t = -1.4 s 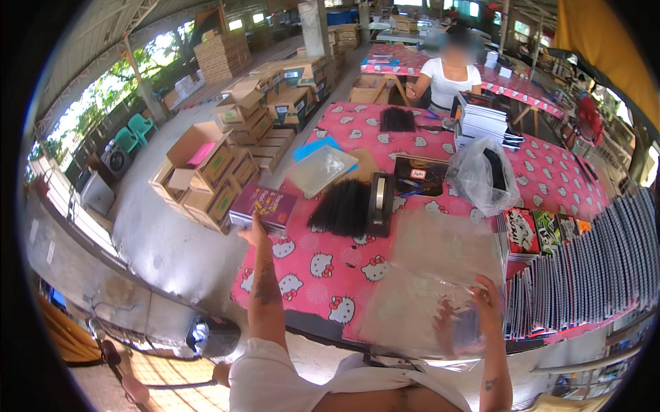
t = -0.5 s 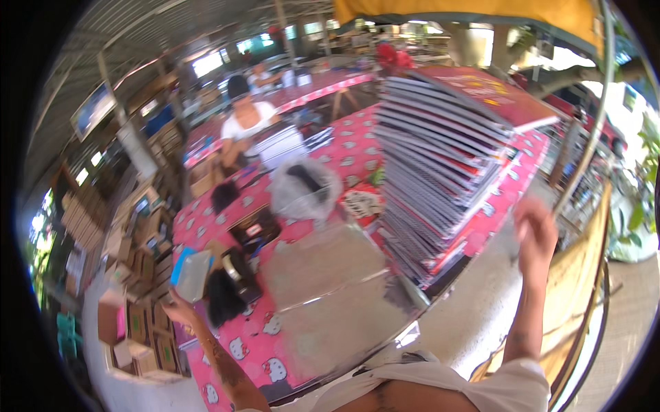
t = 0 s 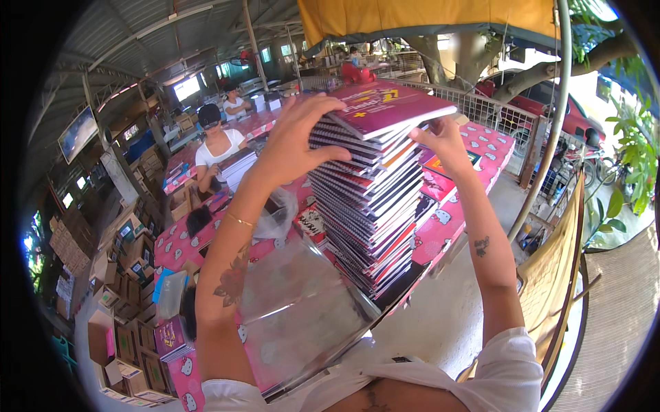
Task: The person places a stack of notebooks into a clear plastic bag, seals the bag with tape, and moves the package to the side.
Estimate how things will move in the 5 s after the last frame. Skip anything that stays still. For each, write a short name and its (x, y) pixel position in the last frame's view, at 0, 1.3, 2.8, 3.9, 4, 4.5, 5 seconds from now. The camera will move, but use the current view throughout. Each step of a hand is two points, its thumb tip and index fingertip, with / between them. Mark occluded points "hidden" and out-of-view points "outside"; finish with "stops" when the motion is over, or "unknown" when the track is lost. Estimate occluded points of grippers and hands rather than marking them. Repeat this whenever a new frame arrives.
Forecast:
stack of spiral notebooks: (379, 122) (352, 107) (208, 371) (278, 315) (288, 307) stops
left hand: (346, 160)/(343, 102) (347, 175)/(305, 99) (220, 390)/(202, 376) (257, 313)/(259, 316) (270, 306)/(270, 315) (274, 311)/(266, 314) (192, 403)/(188, 381)
right hand: (410, 130)/(414, 110) (388, 97)/(405, 71) (215, 379)/(205, 347) (302, 316)/(304, 317) (310, 305)/(312, 309) (312, 305)/(314, 297) (326, 302)/(327, 297)

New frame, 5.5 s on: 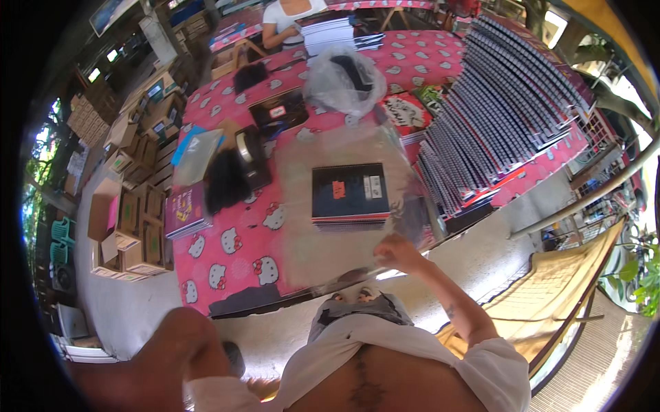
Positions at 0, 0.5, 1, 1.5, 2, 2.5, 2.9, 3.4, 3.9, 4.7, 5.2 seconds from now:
clear plastic wrapping sheet: (345, 206) (350, 210) (346, 207) (352, 192) (352, 189) (355, 188) (354, 191) (350, 198) stops
left hand: (277, 335)/(268, 307) (323, 259)/(325, 256) (296, 269)/(297, 267) (291, 189)/(294, 189) (342, 146)/(340, 143) (338, 140)/(341, 133) (336, 151)/(340, 147) (355, 203)/(357, 196) (351, 207)/(352, 194) (252, 183)/(254, 181) (353, 199)/(347, 206)
right hand: (384, 247)/(382, 241) (376, 254)/(377, 246) (390, 249)/(388, 248) (341, 240)/(344, 215) (344, 242)/(342, 216) (344, 240)/(341, 214) (341, 235)/(335, 211) (347, 233)/(347, 211) (362, 218)/(366, 187) (368, 228)/(366, 204) (366, 227)/(364, 209)

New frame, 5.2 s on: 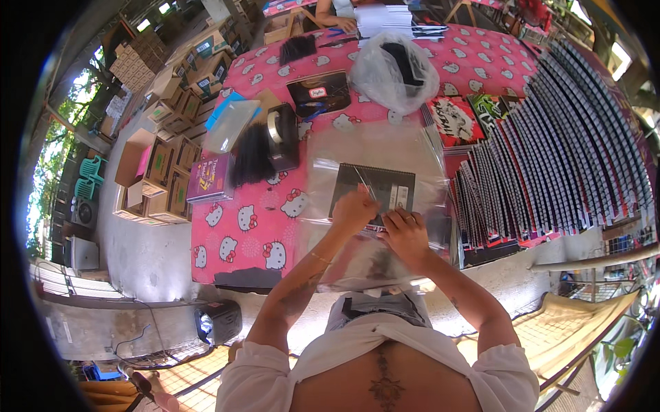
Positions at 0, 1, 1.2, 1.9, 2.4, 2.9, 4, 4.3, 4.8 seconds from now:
stack of spiral notebooks: (373, 197) (359, 196) (349, 199) (334, 200) (354, 196) (353, 206) (359, 199) stops
clear plastic wrapping sheet: (375, 199) (359, 191) (348, 194) (333, 195) (354, 187) (353, 194) stops
left hand: (377, 205)/(370, 210) (316, 198)/(315, 181) (275, 162)/(266, 151) (286, 169)/(289, 155) (329, 159)/(333, 155) (359, 147)/(327, 96) (342, 176)/(330, 152) (350, 157)/(355, 153) (279, 147)/(279, 150)
right hand: (383, 237)/(386, 218) (398, 191)/(393, 164) (389, 191)/(385, 167) (315, 195)/(312, 159) (399, 189)/(408, 152) (366, 190)/(359, 167) (366, 169)/(364, 150) (366, 173)/(363, 157) (368, 167)/(368, 156)

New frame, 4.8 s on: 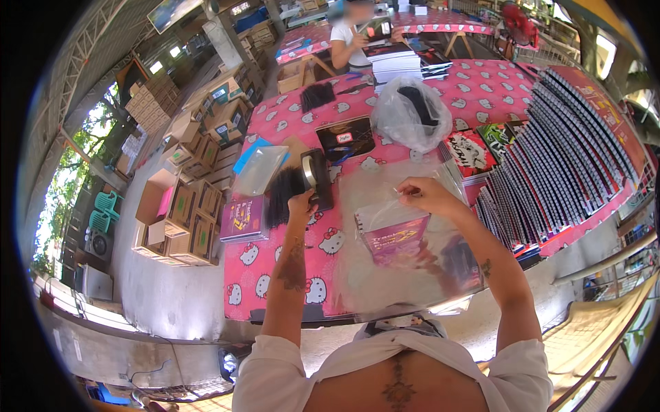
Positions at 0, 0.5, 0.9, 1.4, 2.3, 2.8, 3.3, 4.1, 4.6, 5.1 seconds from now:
stack of spiral notebooks: (393, 233) (389, 234) (396, 231) (401, 232) (407, 235) (394, 239) (396, 244) (395, 241) (397, 243) (404, 243)
clear plastic wrapping sheet: (393, 227) (389, 228) (397, 224) (401, 228) (407, 227) (394, 234) (395, 239) (395, 236) (398, 237) (408, 227)
left hand: (312, 190)/(312, 193) (305, 209)/(307, 210) (386, 192)/(379, 182) (406, 202)/(395, 187) (382, 222)/(369, 205) (310, 189)/(311, 189) (313, 200)/(313, 201) (304, 208)/(303, 206) (360, 213)/(367, 200) (404, 210)/(410, 206)
right hand: (401, 201)/(400, 191) (397, 202)/(394, 191) (406, 201)/(402, 188) (407, 204)/(405, 179) (432, 217)/(428, 200) (379, 232)/(381, 216) (369, 240)/(370, 213) (367, 245)/(368, 214) (373, 244)/(370, 217) (425, 259)/(413, 232)

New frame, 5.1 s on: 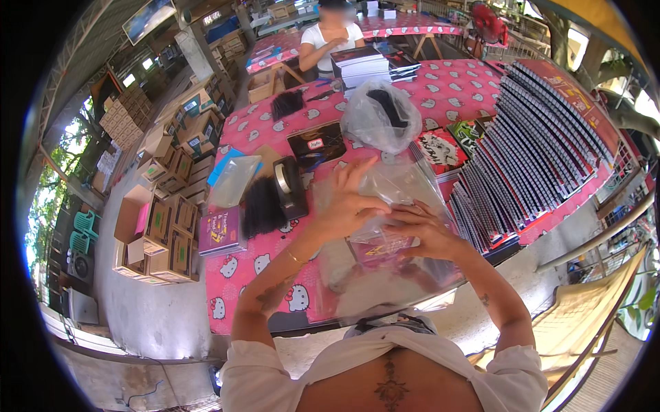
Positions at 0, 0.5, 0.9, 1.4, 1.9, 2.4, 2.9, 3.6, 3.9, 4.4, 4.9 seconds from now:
stack of spiral notebooks: (382, 243) (389, 239) (384, 238) (385, 247) (383, 235) (381, 235) (381, 237) (382, 229) (239, 227) (209, 224) (213, 218)
clear plastic wrapping sheet: (384, 227) (390, 226) (382, 225) (384, 243) (382, 230) (380, 231) (380, 233) (382, 229) (239, 227) (209, 224) (213, 218)
left hand: (378, 210)/(384, 206) (392, 243)/(394, 206) (358, 216)/(361, 203) (367, 244)/(373, 225) (371, 214)/(364, 211) (287, 199)/(288, 202) (321, 195)/(317, 192) (366, 254)/(354, 227) (228, 238)/(219, 231) (199, 230)/(204, 245) (205, 228)/(211, 232)
right hand: (403, 257)/(389, 231) (392, 199)/(390, 182) (376, 194)/(377, 167) (392, 237)/(390, 224) (389, 214)/(388, 200) (390, 211)/(389, 199) (389, 211)/(389, 197) (397, 239)/(402, 206) (390, 220)/(399, 164) (500, 217)/(507, 180) (581, 239)/(590, 208)

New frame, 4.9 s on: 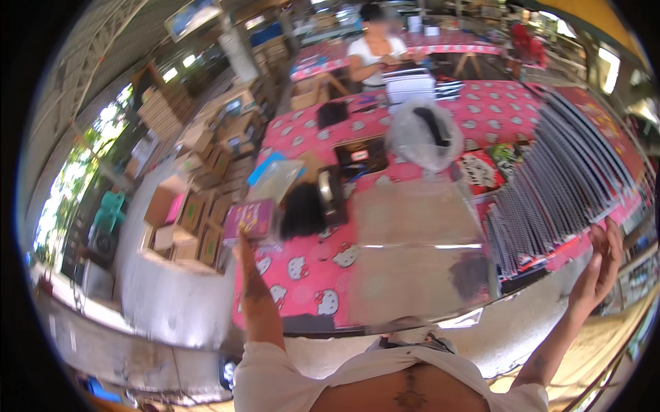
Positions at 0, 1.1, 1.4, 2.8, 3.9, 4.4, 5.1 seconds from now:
stack of spiral notebooks: (593, 139) (598, 142) (603, 133) (281, 287) (284, 278) (305, 265) (415, 243)
left hand: (241, 229)/(246, 234) (571, 169)/(595, 117) (574, 153)/(584, 109) (281, 310)/(270, 291) (299, 301)/(263, 264) (303, 287)/(277, 272) (402, 237)/(381, 245)
right hand: (599, 257)/(609, 228) (617, 159)/(620, 143) (624, 163)/(635, 121) (295, 300)/(296, 259) (299, 295)/(296, 260) (317, 275)/(327, 231) (438, 241)/(441, 250)

